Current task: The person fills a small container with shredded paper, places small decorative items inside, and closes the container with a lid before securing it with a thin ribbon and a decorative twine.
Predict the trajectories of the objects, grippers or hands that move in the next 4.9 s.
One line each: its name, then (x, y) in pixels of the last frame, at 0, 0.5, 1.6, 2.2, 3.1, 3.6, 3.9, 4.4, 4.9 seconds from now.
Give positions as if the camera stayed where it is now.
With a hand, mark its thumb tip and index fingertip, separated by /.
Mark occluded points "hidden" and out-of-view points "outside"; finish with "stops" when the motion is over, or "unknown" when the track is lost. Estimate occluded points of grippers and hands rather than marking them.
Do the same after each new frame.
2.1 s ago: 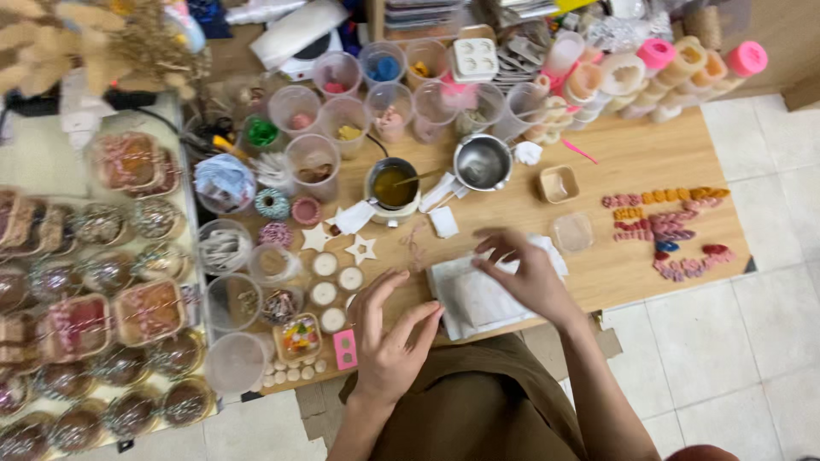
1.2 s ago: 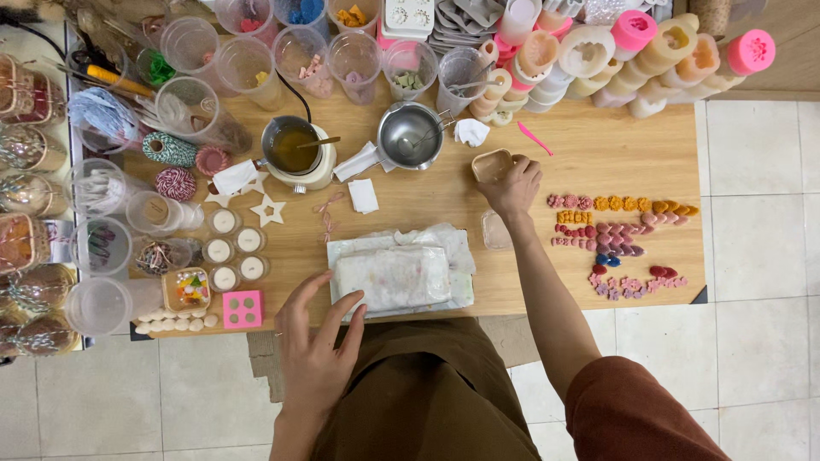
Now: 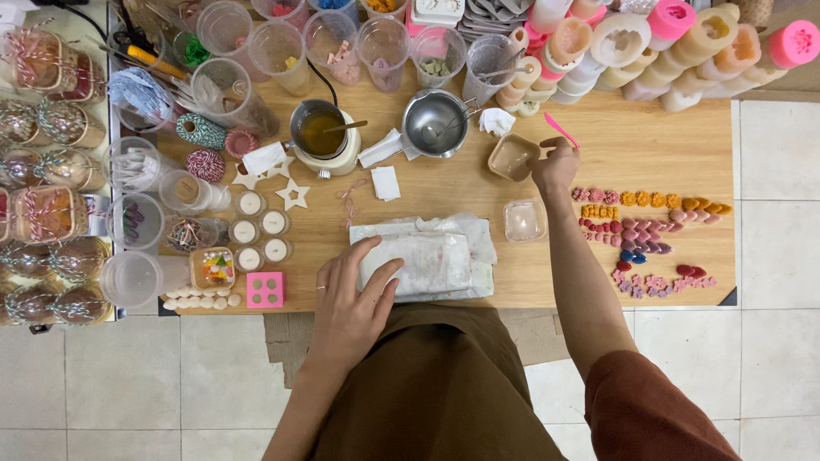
tan square paper container: (512, 158) (523, 160) (422, 274) (390, 275) stops
tan square paper container: (510, 164) (517, 165) (522, 151) stops
left hand: (395, 283)/(397, 260) (380, 281)/(382, 257) (334, 279)/(336, 261) (256, 296)/(248, 277) outside outside outside outside outside
right hand: (533, 153)/(546, 145) (541, 156)/(552, 149) (438, 266)/(446, 252) (392, 199)/(393, 190) outside outside outside outside outside

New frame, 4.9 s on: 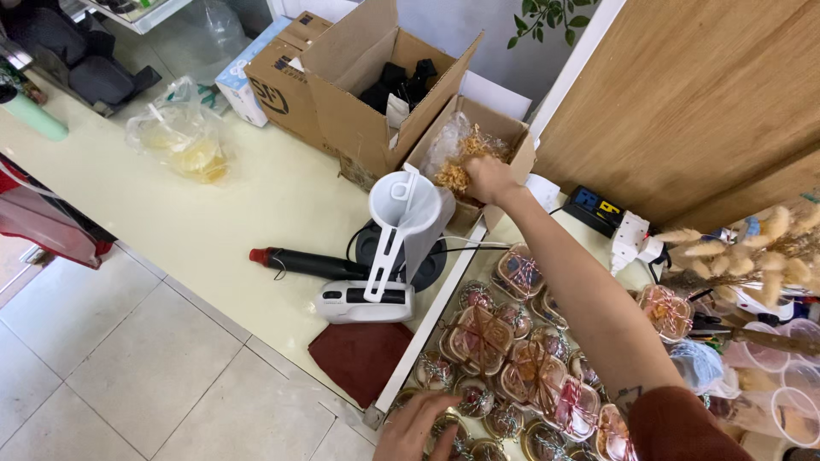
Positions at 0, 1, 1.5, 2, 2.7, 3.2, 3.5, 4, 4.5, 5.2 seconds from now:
bunch of orange shredded paper: (464, 164) (523, 168) outside outside outside outside outside outside outside outside
left hand: (453, 428)/(454, 398) (443, 176)/(475, 169) (443, 125)/(465, 120) (661, 431)/(753, 401) outside outside outside outside outside outside
right hand: (470, 186)/(460, 168) (543, 142)/(530, 139) outside outside outside outside outside outside outside outside

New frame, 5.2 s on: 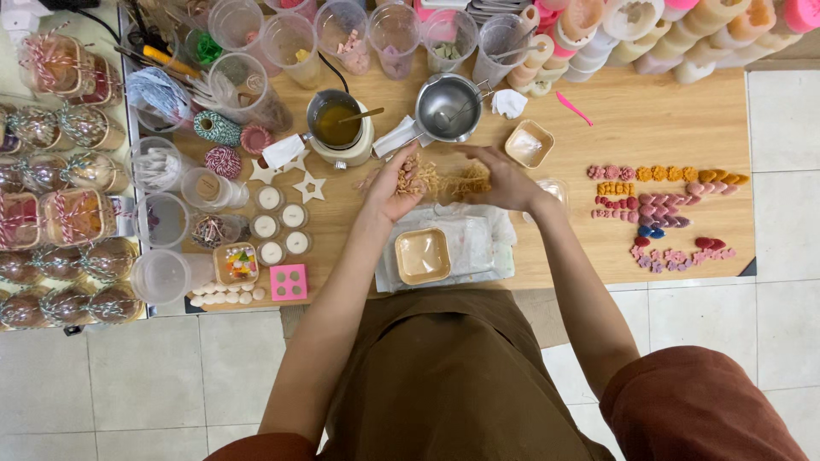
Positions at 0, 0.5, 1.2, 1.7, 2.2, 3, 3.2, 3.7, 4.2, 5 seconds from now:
bunch of orange shredded paper: (459, 183) (469, 185) (462, 188) (482, 182) stops
wad of orange shredded paper: (413, 175) (411, 174) (436, 181) (420, 182) (425, 170) (403, 156) (401, 159) (394, 168) (397, 194) hidden
left hand: (413, 144)/(412, 149) (415, 144)/(415, 144) (456, 182)/(448, 185) (428, 182)/(429, 182) (435, 168)/(434, 167) (402, 155)/(398, 154) (386, 140)/(384, 139) (395, 128)/(398, 148) (382, 153)/(384, 176) (436, 211)/(478, 212)
right hand: (470, 203)/(461, 149) (476, 182)/(470, 171) (475, 173)/(468, 163) (483, 172)/(483, 165) (483, 176)/(484, 156) (501, 167)/(509, 168) (520, 170)/(527, 169) (502, 179)/(510, 179) (441, 214)/(453, 154) (396, 238)/(386, 240)

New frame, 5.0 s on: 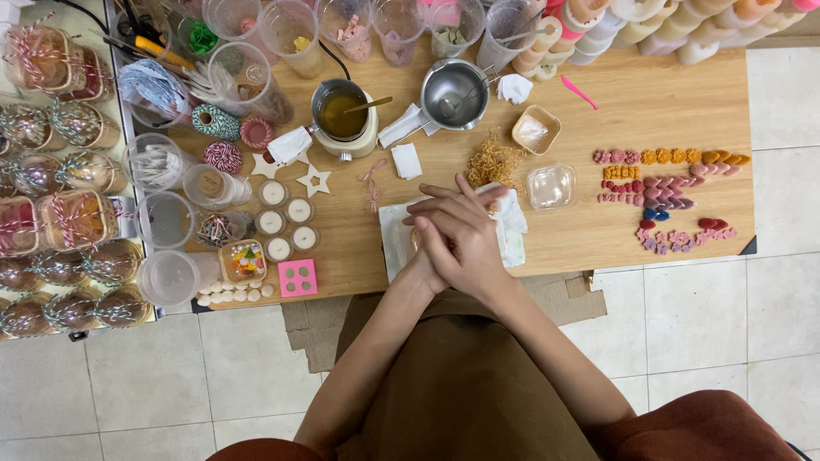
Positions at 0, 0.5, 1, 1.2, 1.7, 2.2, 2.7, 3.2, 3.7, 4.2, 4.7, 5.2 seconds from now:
wad of orange shredded paper: hidden hidden (446, 206) (454, 211) (473, 223) (491, 234) (448, 247) (451, 239) (459, 253) (457, 250) (456, 250) (447, 253)
left hand: (454, 195)/(496, 195) (440, 184)/(484, 165) (435, 181)/(478, 153) (489, 195)/(521, 170) (511, 201)/(537, 174) (470, 209)/(494, 187) (423, 221)/(450, 199) (446, 248)/(434, 231) (451, 249)/(435, 237) (451, 255)/(444, 235) (415, 263)/(408, 235) (396, 268)/(401, 257)
right hand: (423, 222)/(413, 224) (418, 247)/(413, 204) (432, 261)/(435, 202) (481, 201)/(466, 160) (520, 195)/(493, 174) (495, 201)/(469, 170) (458, 259)/(451, 234) (463, 256)/(458, 229) (469, 257)/(464, 236) (472, 245)/(469, 232) (467, 248)/(480, 238) (470, 246)/(473, 230)

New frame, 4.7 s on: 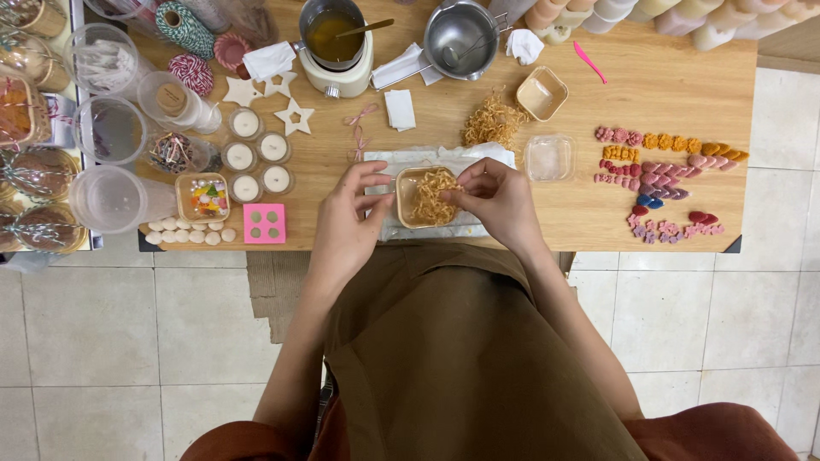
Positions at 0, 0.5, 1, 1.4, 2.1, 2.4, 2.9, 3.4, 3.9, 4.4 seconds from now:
wad of orange shredded paper: (434, 196) (424, 197) (424, 197) (430, 196) (435, 198) (447, 212) stops
left hand: (387, 201)/(383, 168) (366, 206)/(372, 190) (365, 209)/(357, 178) (418, 218)/(420, 203) (435, 232)/(418, 209) (421, 212)/(443, 183) (508, 172)/(524, 132) (630, 197)/(644, 178) (766, 229)/(757, 215) outside/(808, 232)
right hand: (447, 194)/(462, 185) (450, 189)/(454, 171) (454, 199)/(457, 178) (440, 203)/(440, 186) (444, 208)/(443, 187) (473, 191)/(476, 165) (499, 231)/(503, 198) (567, 257)/(566, 239) (669, 285)/(664, 274) (696, 290)/(677, 268)

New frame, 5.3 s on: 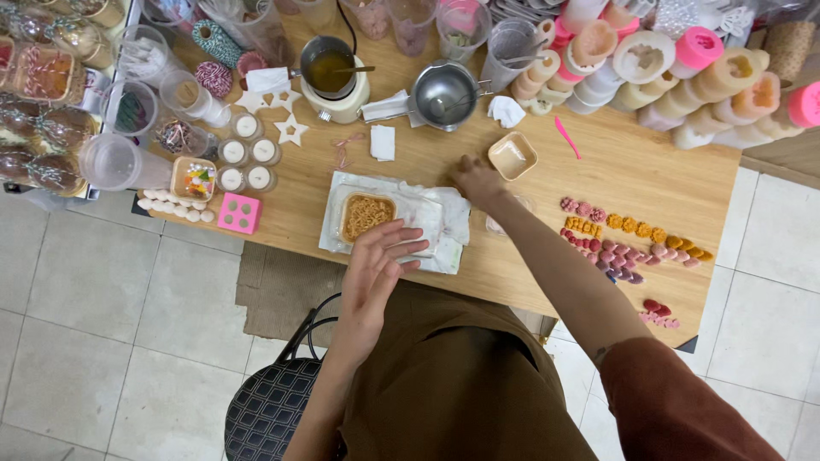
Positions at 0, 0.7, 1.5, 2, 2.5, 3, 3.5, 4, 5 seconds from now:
bunch of orange shredded paper: (459, 174) (490, 180) (450, 172) (419, 179) (416, 169) (393, 138) (468, 163) (469, 181) (417, 171)
small tuft of shredded paper strands: hidden hidden hidden (465, 186) (474, 190) (584, 189) (669, 206) (604, 224) (349, 217)
left hand: (397, 260)/(400, 222) (473, 162)/(479, 147) (435, 146)/(461, 154) (456, 191)/(442, 183) (451, 182)/(441, 173) (415, 153)/(408, 141) (484, 165)/(460, 150) (464, 173)/(489, 159) (346, 236)/(331, 225)
right hand: (466, 185)/(451, 172) (481, 205)/(515, 161) (453, 196)/(454, 179) (486, 192)/(485, 181) (494, 191)/(494, 178) (623, 197)/(628, 183) (719, 221)/(725, 211) (635, 224)/(640, 211) (375, 203)/(383, 197)

